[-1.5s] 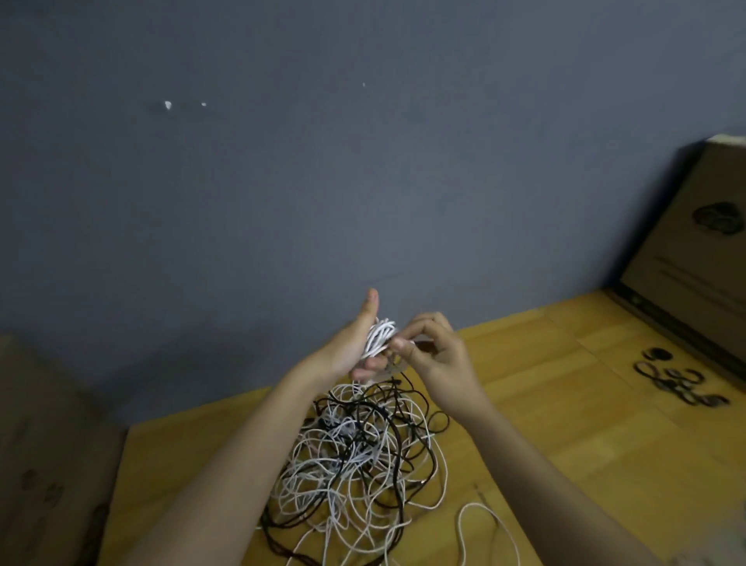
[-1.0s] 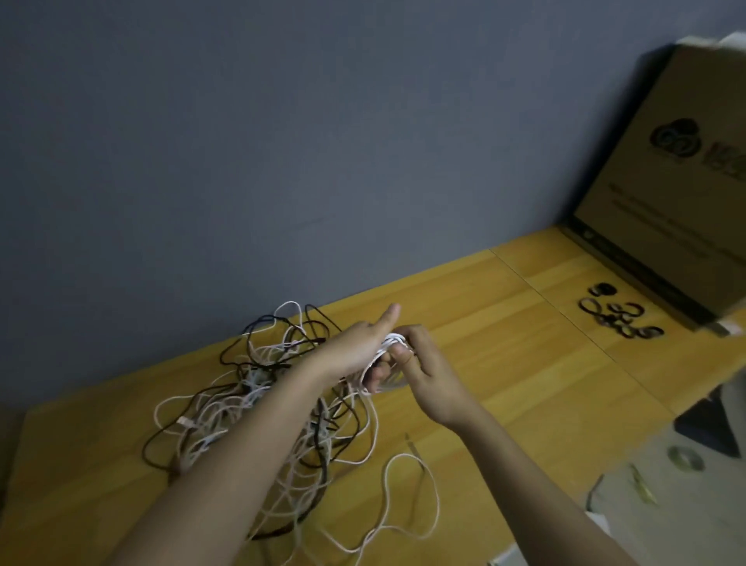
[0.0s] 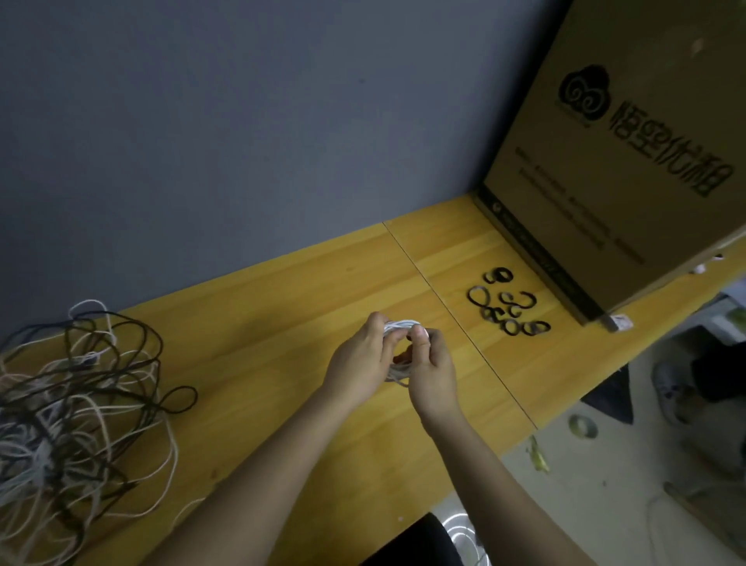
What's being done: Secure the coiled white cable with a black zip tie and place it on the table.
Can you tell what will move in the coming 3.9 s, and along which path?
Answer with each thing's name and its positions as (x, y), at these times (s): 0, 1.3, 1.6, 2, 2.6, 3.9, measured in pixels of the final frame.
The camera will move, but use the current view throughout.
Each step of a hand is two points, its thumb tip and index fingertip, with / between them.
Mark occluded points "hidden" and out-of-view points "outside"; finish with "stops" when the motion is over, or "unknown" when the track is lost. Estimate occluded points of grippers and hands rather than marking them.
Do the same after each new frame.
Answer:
white cable: (401, 348) (531, 312) (523, 292) (506, 253) (493, 264) (493, 254)
black cable tie: (478, 296) (484, 289) (479, 297) (479, 263) (465, 230) (486, 244)
left hand: (403, 325)/(389, 325) (477, 282)/(469, 291) (471, 289)/(460, 293) (475, 252)/(469, 255) (454, 213)/(455, 215) (484, 242)/(482, 224)
right hand: (419, 326)/(404, 336) (534, 291)/(527, 297) (525, 271)/(518, 279) (510, 230)/(503, 240) (488, 237)/(485, 250) (502, 250)/(495, 245)

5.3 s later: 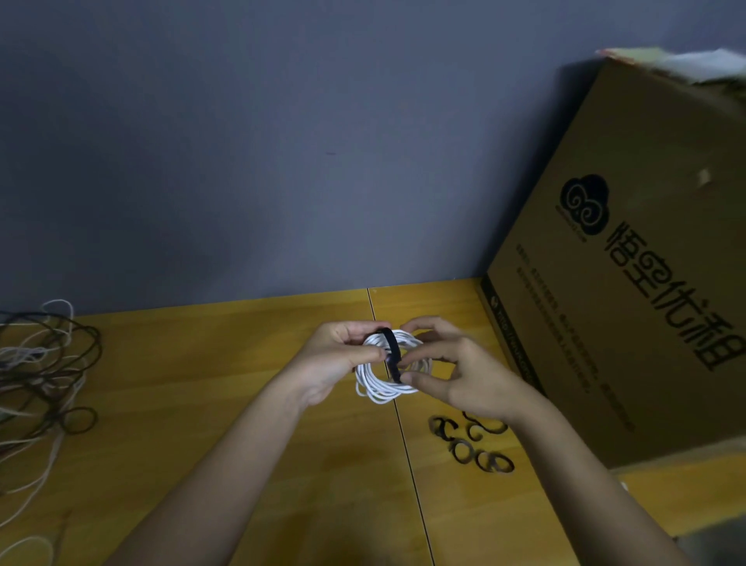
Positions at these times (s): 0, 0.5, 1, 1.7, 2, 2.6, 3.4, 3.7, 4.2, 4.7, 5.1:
white cable: (390, 366) (401, 371) (403, 375) (412, 378) (411, 377) (415, 375) (430, 381) (428, 381) (433, 381) (422, 384) (417, 374)
black cable tie: (393, 350) (409, 337) (409, 341) (417, 345) (408, 351) (413, 347) (443, 339) (441, 342) (438, 342) (431, 341) (423, 337)
left hand: (383, 358)/(395, 326) (390, 360)/(405, 335) (399, 358)/(419, 331) (398, 366)/(427, 325) (403, 364)/(421, 335) (431, 356)/(432, 331) (421, 357)/(452, 332) (427, 352)/(449, 332) (427, 354)/(448, 335) (424, 356)/(437, 340) (415, 347)/(420, 340)
right hand: (401, 375)/(392, 368) (432, 322)/(422, 330) (415, 309)/(412, 322) (412, 319)/(408, 330) (414, 324)/(407, 325) (419, 348)/(405, 324) (440, 315)/(437, 326) (441, 315)/(439, 328) (440, 312)/(439, 325) (447, 308)/(441, 323) (427, 324)/(426, 331)

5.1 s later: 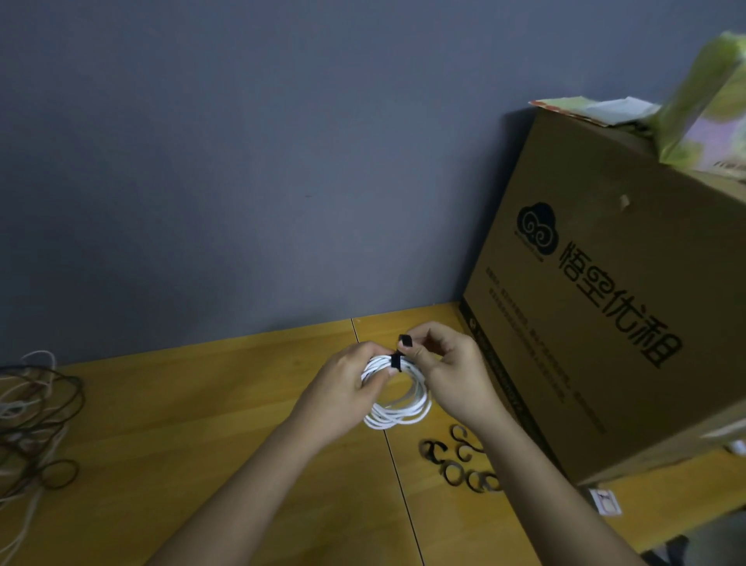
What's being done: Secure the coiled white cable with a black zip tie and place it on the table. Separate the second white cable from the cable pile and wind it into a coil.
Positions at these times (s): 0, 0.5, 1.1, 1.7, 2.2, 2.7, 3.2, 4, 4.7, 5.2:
white cable: (396, 392) (389, 389) (401, 389) (394, 393) (416, 357) (439, 331) (439, 332) (439, 311) stops
black cable tie: (399, 356) (400, 359) (412, 358) (419, 330) (421, 318) (436, 303) (436, 307) (440, 293) (405, 319) hidden
left hand: (392, 367)/(397, 360) (386, 361)/(399, 360) (398, 365)/(417, 355) (409, 361)/(405, 360) (419, 326)/(420, 326) (434, 308)/(432, 306) (432, 328)/(432, 319) (396, 310)/(392, 310) (96, 428)/(79, 429) outside
right hand: (402, 344)/(400, 350) (405, 366)/(392, 367) (402, 366)/(397, 330) (394, 374)/(406, 350) (414, 336)/(417, 322) (448, 309)/(443, 308) (439, 332)/(442, 320) (436, 324)/(441, 310) (220, 395)/(224, 379) outside

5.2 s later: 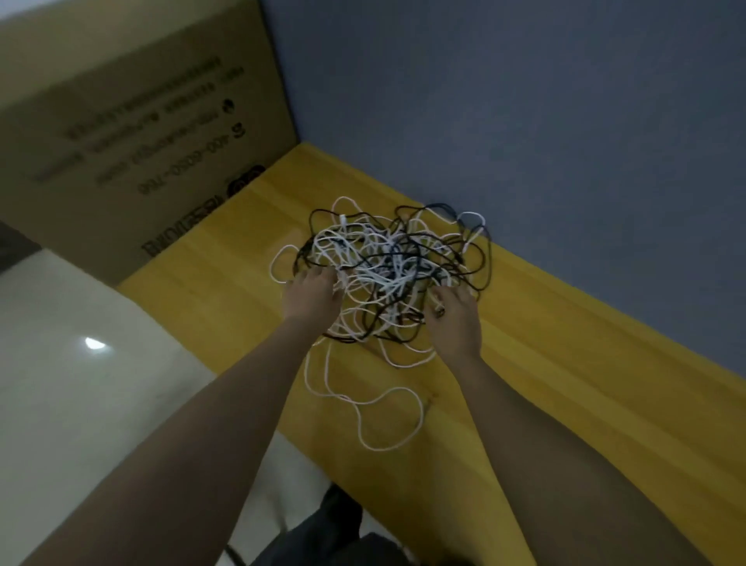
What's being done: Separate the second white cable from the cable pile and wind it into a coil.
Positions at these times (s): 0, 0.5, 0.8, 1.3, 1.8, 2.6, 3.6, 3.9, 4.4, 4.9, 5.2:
white cable: (343, 222) (343, 222) (343, 222) (346, 212) (334, 86) hidden (312, 144) (319, 146) (308, 143) (309, 170) (331, 96)
left hand: (341, 285)/(333, 277) (270, 254)/(264, 247) (272, 209)/(271, 204) (293, 195)/(297, 193) (327, 51)/(313, 48) outside (342, 129)/(342, 138) (318, 151)/(323, 169) (280, 82)/(273, 104) (324, 169)/(319, 175) (296, 53)/(279, 93)
right hand: (430, 302)/(435, 289) (343, 253)/(347, 245) (334, 213)/(341, 208) (341, 204)/(344, 208) (340, 112)/(342, 111) unknown

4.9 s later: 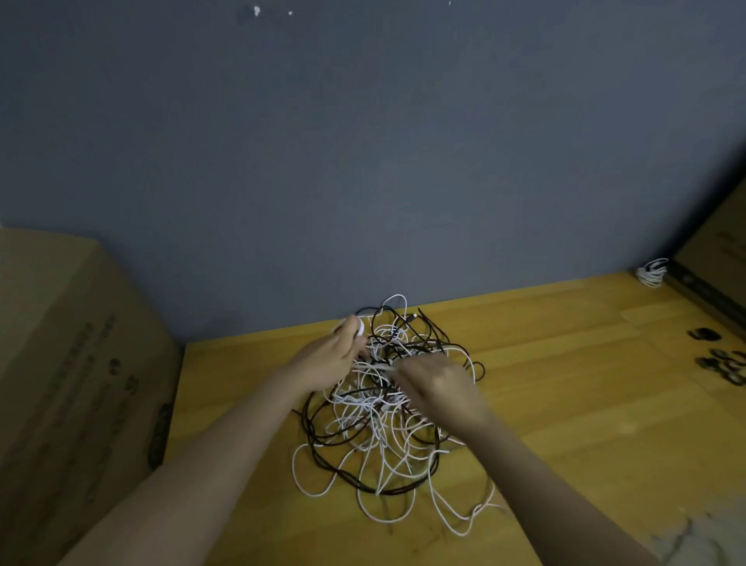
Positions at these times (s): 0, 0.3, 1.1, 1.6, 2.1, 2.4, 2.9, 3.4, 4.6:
white cable: (362, 344) (397, 275) (424, 101) (396, 248) (431, 315) (394, 290) (420, 335) (435, 79) (401, 269)
left hand: (368, 335)/(360, 344) (397, 261)/(384, 296) (402, 39)/(419, 57) (419, 246)/(422, 261) (425, 291)/(429, 315) (409, 280)/(418, 279) (413, 326)/(395, 353) (409, 101)/(409, 137) (434, 252)/(415, 290)
right hand: (391, 365)/(395, 374) (422, 279)/(415, 293) (460, 168)/(451, 183) (424, 323)/(428, 323) (453, 313)/(443, 327) (390, 371)/(389, 371) (460, 330)/(449, 333) (519, 86)/(501, 106) (425, 320)/(436, 327)

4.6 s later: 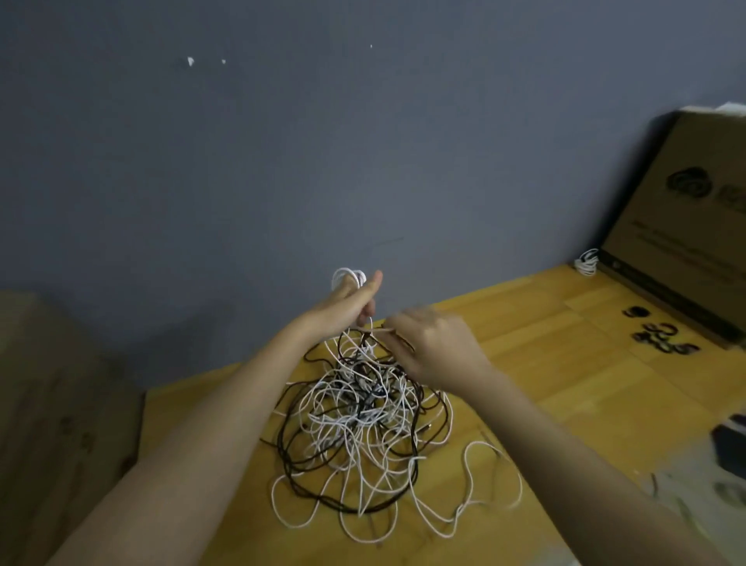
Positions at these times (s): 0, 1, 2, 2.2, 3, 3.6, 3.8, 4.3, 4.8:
white cable: (353, 286) (363, 362) (324, 176) (334, 195) (361, 330) (332, 272) (349, 302) (374, 289) (328, 300)
left hand: (382, 267)/(370, 304) (369, 363)/(350, 365) (313, 133)/(302, 164) (317, 150)/(324, 181) (379, 312)/(368, 339) (357, 263)/(355, 287) (370, 291)/(364, 322) (367, 248)/(378, 289) (364, 301)/(342, 315)
right hand: (379, 330)/(392, 336) (413, 356)/(410, 349) (437, 138)/(424, 174) (383, 224)/(390, 249) (390, 293)/(397, 299) (363, 349)/(371, 358) (376, 312)/(372, 312) (379, 306)/(380, 326) (382, 320)/(384, 329)

